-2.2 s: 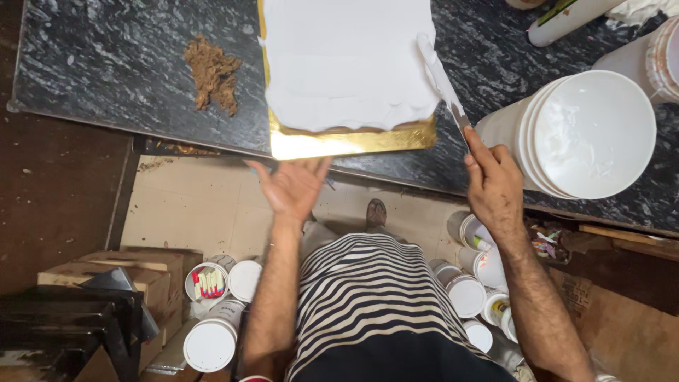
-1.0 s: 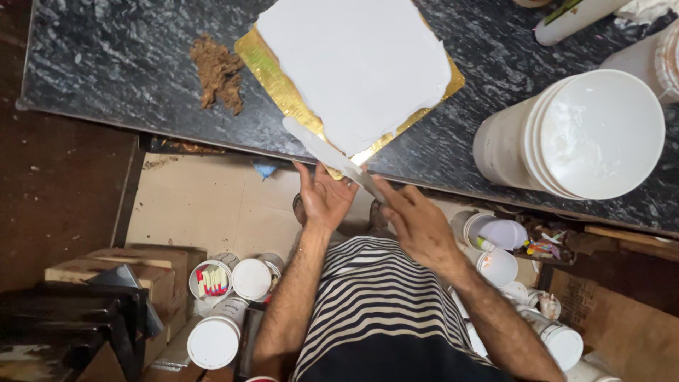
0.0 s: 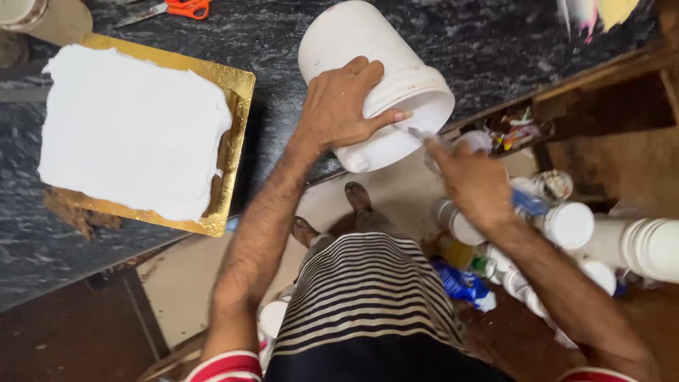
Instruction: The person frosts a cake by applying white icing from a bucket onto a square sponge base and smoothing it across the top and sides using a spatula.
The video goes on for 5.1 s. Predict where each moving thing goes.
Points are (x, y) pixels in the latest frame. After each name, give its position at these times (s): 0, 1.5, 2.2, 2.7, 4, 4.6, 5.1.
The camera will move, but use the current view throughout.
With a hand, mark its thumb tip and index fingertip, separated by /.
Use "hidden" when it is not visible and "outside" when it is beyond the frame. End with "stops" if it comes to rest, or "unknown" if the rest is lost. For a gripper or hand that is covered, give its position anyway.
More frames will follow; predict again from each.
square white-frosted cake on gold board: (138, 133) (138, 133) (138, 133) (136, 153) (147, 117) (126, 104) (119, 101)
metal icing spatula with blue handle: (426, 138) (437, 189) (422, 215) (462, 176) (113, 52) (137, 120) (284, 84)
large white icing bucket: (377, 85) (377, 89) (367, 71) (374, 64) stops
left hand: (404, 119)/(378, 84) (360, 123)/(324, 124) (315, 92)/(318, 113) (215, 223)/(234, 205) (173, 145)/(164, 134) (171, 141)/(161, 134) (189, 169)/(193, 154)
right hand: (451, 167)/(432, 141) (475, 237)/(449, 206) (435, 235)/(420, 219) (479, 197)/(468, 173) (121, 43)/(111, 44) (124, 107)/(118, 105) (206, 96)/(172, 82)

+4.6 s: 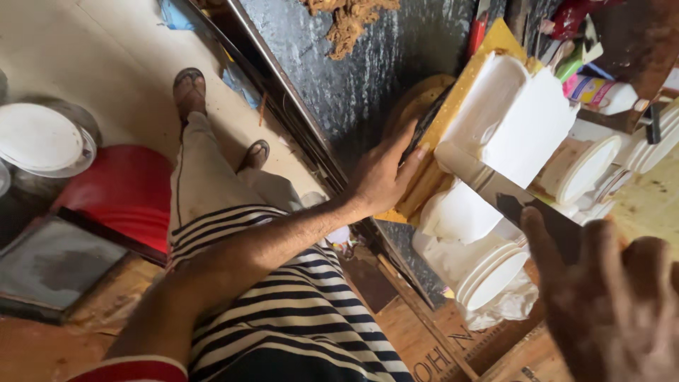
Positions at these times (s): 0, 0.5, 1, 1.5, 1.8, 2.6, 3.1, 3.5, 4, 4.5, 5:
square white-frosted cake on gold board: (499, 143) (513, 149) (513, 149) (513, 149) (513, 149) (513, 149) (513, 149) (495, 186) (478, 175) (495, 179) (490, 179)
metal icing spatula with blue handle: (507, 197) (536, 309) (553, 376) (445, 279) (466, 282) (437, 313) (463, 363) (561, 316) (519, 220) (520, 241) (475, 270)
large white icing bucket: (475, 265) (475, 265) (501, 251) (536, 291) (533, 289) (528, 291) (450, 295) stops
left hand: (421, 153)/(415, 119) (357, 142)/(363, 124) (504, 237)/(479, 211) (515, 306)/(519, 277) (518, 293)/(505, 268) (499, 312)/(502, 286) (456, 253)/(446, 244) (342, 201)/(376, 182) (370, 201)/(404, 189) (383, 195)/(421, 190) (387, 190)/(428, 184)
right hand: (568, 250)/(546, 207) (565, 309)/(578, 280) outside (440, 302)/(451, 278) (443, 306)/(453, 291) (430, 341)/(439, 319) outside/(459, 356) (584, 364)/(586, 327) (564, 280)/(531, 243) (554, 275)/(533, 244) (513, 327)/(491, 288)

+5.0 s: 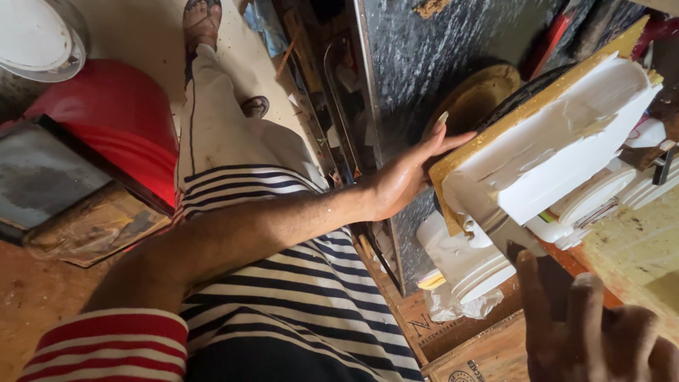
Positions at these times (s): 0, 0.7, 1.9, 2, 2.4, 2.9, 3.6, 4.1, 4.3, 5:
square white-frosted cake on gold board: (552, 138) (556, 133) (601, 55) (601, 55) (601, 55) (601, 55) (601, 55) (573, 84) (582, 103) (574, 108)
metal icing spatula with blue handle: (515, 240) (521, 232) (484, 273) (461, 251) (480, 255) (443, 281) (442, 308) (568, 276) (622, 224) (572, 190)
large white icing bucket: (472, 263) (472, 263) (618, 303) (623, 309) (598, 272) (565, 249) (545, 230) (501, 255) stops
left hand: (433, 132)/(473, 139) (454, 69)/(498, 73) (519, 266)/(529, 241) (524, 271)/(534, 245) (528, 231)/(518, 209) (500, 254)/(502, 221) (524, 205)/(500, 203) (424, 165)/(439, 107) (426, 177)/(417, 105) (454, 189)/(463, 134)
right hand: (554, 304)/(532, 260) (563, 284)/(540, 245) (468, 305)/(484, 282) (448, 270)/(464, 249) (461, 265)/(485, 261) (428, 331)/(446, 302) (442, 332)/(434, 304) (562, 326)/(574, 293) (656, 294)/(668, 251) (645, 241)/(598, 196)

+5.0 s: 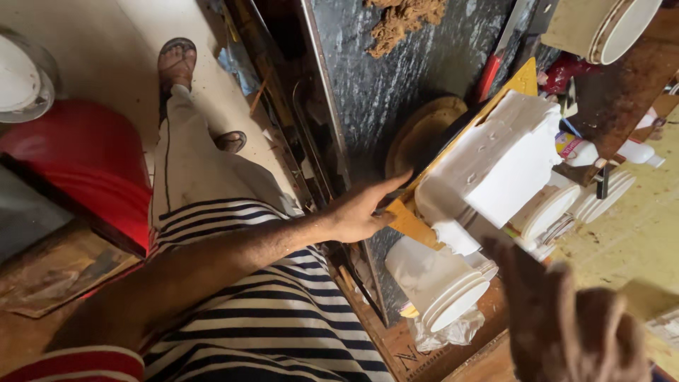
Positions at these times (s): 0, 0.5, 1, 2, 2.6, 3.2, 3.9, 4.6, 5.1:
square white-frosted cake on gold board: (493, 161) (500, 162) (492, 186) (467, 109) (468, 39) (468, 39) (468, 39) (468, 39) (489, 103)
metal icing spatula with blue handle: (486, 233) (477, 244) (512, 215) (476, 296) (418, 360) (396, 303) (419, 324) (419, 326) (530, 251)
large white icing bucket: (437, 284) (437, 284) (437, 284) (437, 284) (465, 257) (446, 242) (421, 217) (418, 254) (418, 254)
left hand: (397, 219)/(408, 169) (402, 206)/(415, 173) (407, 191)/(428, 167) (334, 52)/(335, 45) (493, 272)/(482, 250) (486, 313)/(487, 287) (470, 320)/(482, 293) (421, 230)/(415, 221) (371, 120)/(366, 103)
right hand: (537, 284)/(504, 241) (528, 298)/(495, 254) (539, 290)/(517, 246) (477, 341)/(487, 318) outside/(417, 376) (395, 312)/(399, 294) (408, 340)/(426, 321) (408, 358)/(407, 332) (534, 306)/(548, 270)

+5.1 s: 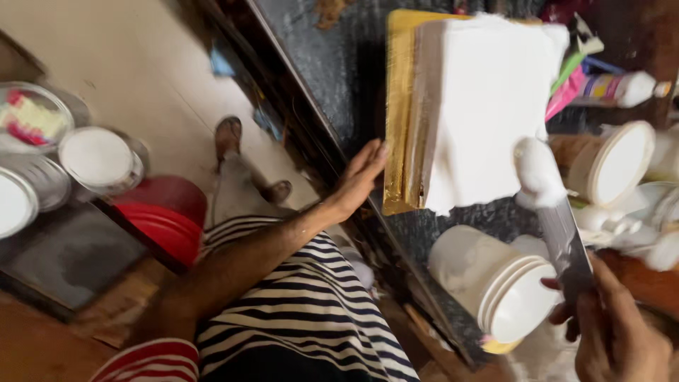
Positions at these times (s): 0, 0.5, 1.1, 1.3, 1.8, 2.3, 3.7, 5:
square white-frosted cake on gold board: (477, 115) (456, 102) (457, 103) (458, 103) (457, 105) (488, 110) (446, 88) (446, 88)
metal icing spatula with blue handle: (565, 242) (472, 94) (470, 116) (432, 180) (477, 73) hidden (452, 285) (479, 334)
large white icing bucket: (493, 282) (493, 282) (493, 282) (493, 282) (493, 282) (493, 282) (487, 235) (465, 283)
left hand: (379, 155)/(378, 144) (396, 128)/(394, 119) (401, 125)/(398, 115) (404, 122)/(404, 114) (405, 138)/(404, 126) (368, 131)/(385, 130) (530, 279)/(518, 253) (363, 180)/(372, 181)
right hand: (588, 301)/(594, 259) (509, 138)/(488, 115) (512, 139)/(515, 111) (466, 207)/(453, 186) (517, 123)/(515, 100) (547, 297)/(546, 266) (422, 306)/(453, 292) (465, 375)/(459, 344)

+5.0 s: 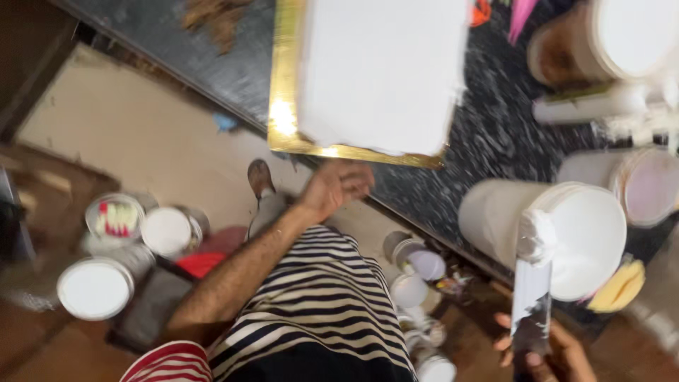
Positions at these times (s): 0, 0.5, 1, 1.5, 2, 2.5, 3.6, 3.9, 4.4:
square white-frosted cake on gold board: (377, 69) (384, 82) (378, 89) (379, 98) (364, 88) (366, 17) stops
metal icing spatula with blue handle: (530, 302) (423, 141) (368, 149) (376, 134) (369, 164) (518, 262) (435, 268) (474, 234) (487, 279)
large white icing bucket: (550, 236) (550, 236) (550, 236) (550, 236) (550, 236) (550, 236) (494, 189) (487, 183) (482, 187)
left hand: (350, 168)/(363, 168) (283, 137)/(335, 129) (293, 135)/(347, 133) (301, 125)/(337, 128) (276, 88)/(328, 91) (327, 139)/(347, 146) (527, 215)/(520, 194) (520, 195)/(498, 182) (512, 221)/(498, 196)
right hand: (523, 352)/(510, 319) (483, 157)/(451, 134) (397, 146)/(380, 132) (401, 146)/(386, 132) (391, 176)/(379, 158) (521, 303)/(530, 265) (442, 263)/(448, 241) (443, 258)/(473, 241) (489, 309)/(487, 272)

